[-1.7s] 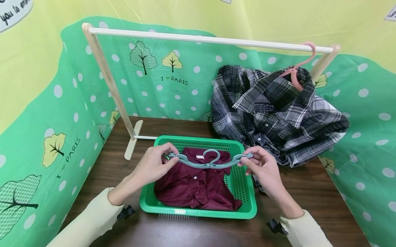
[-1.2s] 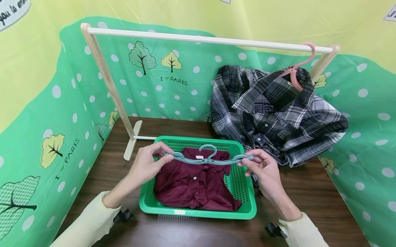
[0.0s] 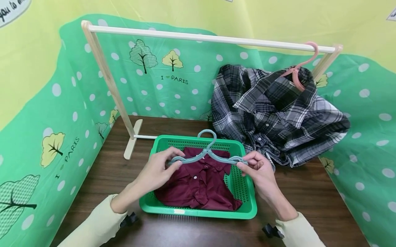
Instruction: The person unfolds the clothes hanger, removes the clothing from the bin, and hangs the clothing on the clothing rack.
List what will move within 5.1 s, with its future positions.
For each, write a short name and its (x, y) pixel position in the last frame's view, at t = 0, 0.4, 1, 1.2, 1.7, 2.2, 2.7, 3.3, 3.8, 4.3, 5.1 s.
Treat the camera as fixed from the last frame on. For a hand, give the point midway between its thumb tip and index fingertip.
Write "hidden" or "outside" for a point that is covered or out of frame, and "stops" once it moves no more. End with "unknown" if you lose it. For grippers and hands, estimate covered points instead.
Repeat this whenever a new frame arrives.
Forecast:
light blue folding hanger: (205, 152) (203, 153) (207, 157) (205, 155) (209, 158) (207, 161) (203, 157) (199, 149) (204, 156) (213, 166) (216, 164)
left hand: (188, 161) (191, 163) (193, 164) (191, 164) (194, 167) (192, 167) (188, 163) (185, 156) (190, 161) (198, 170) (192, 161)
right hand: (246, 163) (243, 164) (237, 160) (242, 157) (243, 155) (246, 157) (269, 161) (267, 171) (252, 165) (224, 172) (227, 170)

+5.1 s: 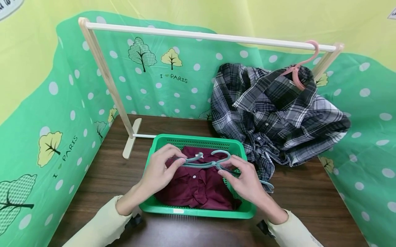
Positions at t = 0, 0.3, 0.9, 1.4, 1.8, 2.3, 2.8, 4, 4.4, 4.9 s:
light blue folding hanger: (215, 163) (217, 164) (218, 165) (236, 154) (242, 150) (248, 148) (253, 147) (254, 152) (251, 153) (229, 156)
left hand: (191, 161) (191, 159) (191, 158) (171, 144) (171, 153) (175, 149) (196, 161) (178, 156) (176, 148) (194, 152)
right hand: (226, 170) (227, 171) (228, 169) (244, 159) (251, 156) (256, 155) (260, 154) (263, 159) (260, 159) (238, 163)

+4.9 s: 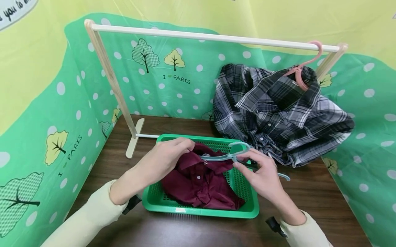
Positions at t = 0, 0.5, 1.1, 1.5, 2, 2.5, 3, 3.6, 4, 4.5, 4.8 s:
light blue folding hanger: (231, 156) (217, 154) (213, 157) (212, 158) (198, 143) (190, 135) (187, 134) (184, 138) (186, 142) (186, 139) (184, 138)
maroon button-up shirt: (199, 178) (197, 179) (196, 179) (195, 180) (190, 176) (190, 174) (191, 174) (196, 172) stops
left hand: (196, 152) (210, 154) (213, 156) (212, 161) (200, 147) (193, 138) (190, 139) (188, 142) (189, 147) (189, 144) (190, 142)
right hand: (240, 163) (227, 161) (222, 164) (221, 164) (251, 150) (233, 168) (228, 167) (256, 148) (265, 144) (265, 146) (263, 147)

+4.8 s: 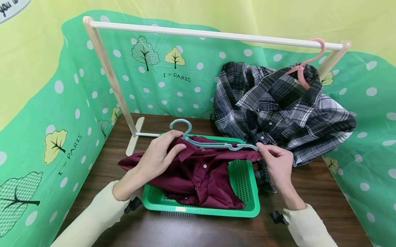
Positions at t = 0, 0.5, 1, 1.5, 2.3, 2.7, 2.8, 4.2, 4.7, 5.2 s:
light blue folding hanger: (184, 137) (190, 144) (194, 149) (190, 144) (203, 153) (203, 151) (207, 147) (211, 147) (212, 152) (214, 145)
left hand: (190, 141) (196, 147) (198, 151) (194, 147) (205, 157) (198, 153) (194, 153) (197, 154) (200, 158) (197, 157)
right hand: (264, 146) (258, 149) (244, 157) (232, 166) (223, 158) (227, 156) (230, 154) (232, 157) (232, 161) (234, 158)

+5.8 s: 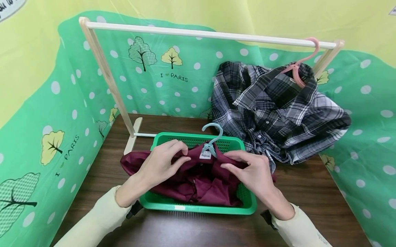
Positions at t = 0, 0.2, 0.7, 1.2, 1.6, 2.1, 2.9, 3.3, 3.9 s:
light blue folding hanger: (209, 146) (208, 147) (196, 136) (198, 132) (215, 112) (213, 93) (189, 48) (175, 47) (164, 58)
maroon button-up shirt: (197, 176) (197, 175) (195, 172) (196, 171) (204, 159) (207, 149) (197, 124) (190, 122) (183, 128)
left hand: (194, 158) (193, 158) (181, 148) (174, 148) (144, 156) (154, 168) stops
right hand: (229, 161) (229, 162) (257, 154) (261, 159) (275, 149) (280, 131) (263, 85) (246, 81) (229, 93)

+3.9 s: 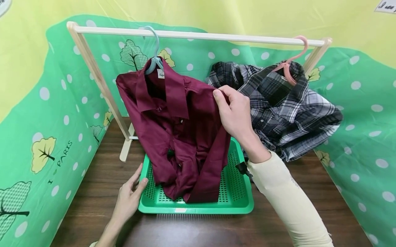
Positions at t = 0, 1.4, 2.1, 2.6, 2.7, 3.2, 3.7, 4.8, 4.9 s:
left hand: (149, 172) (151, 171) (151, 172) (150, 172) (150, 171) (172, 169) (185, 181) stops
right hand: (221, 94) (252, 170) (247, 174) stops

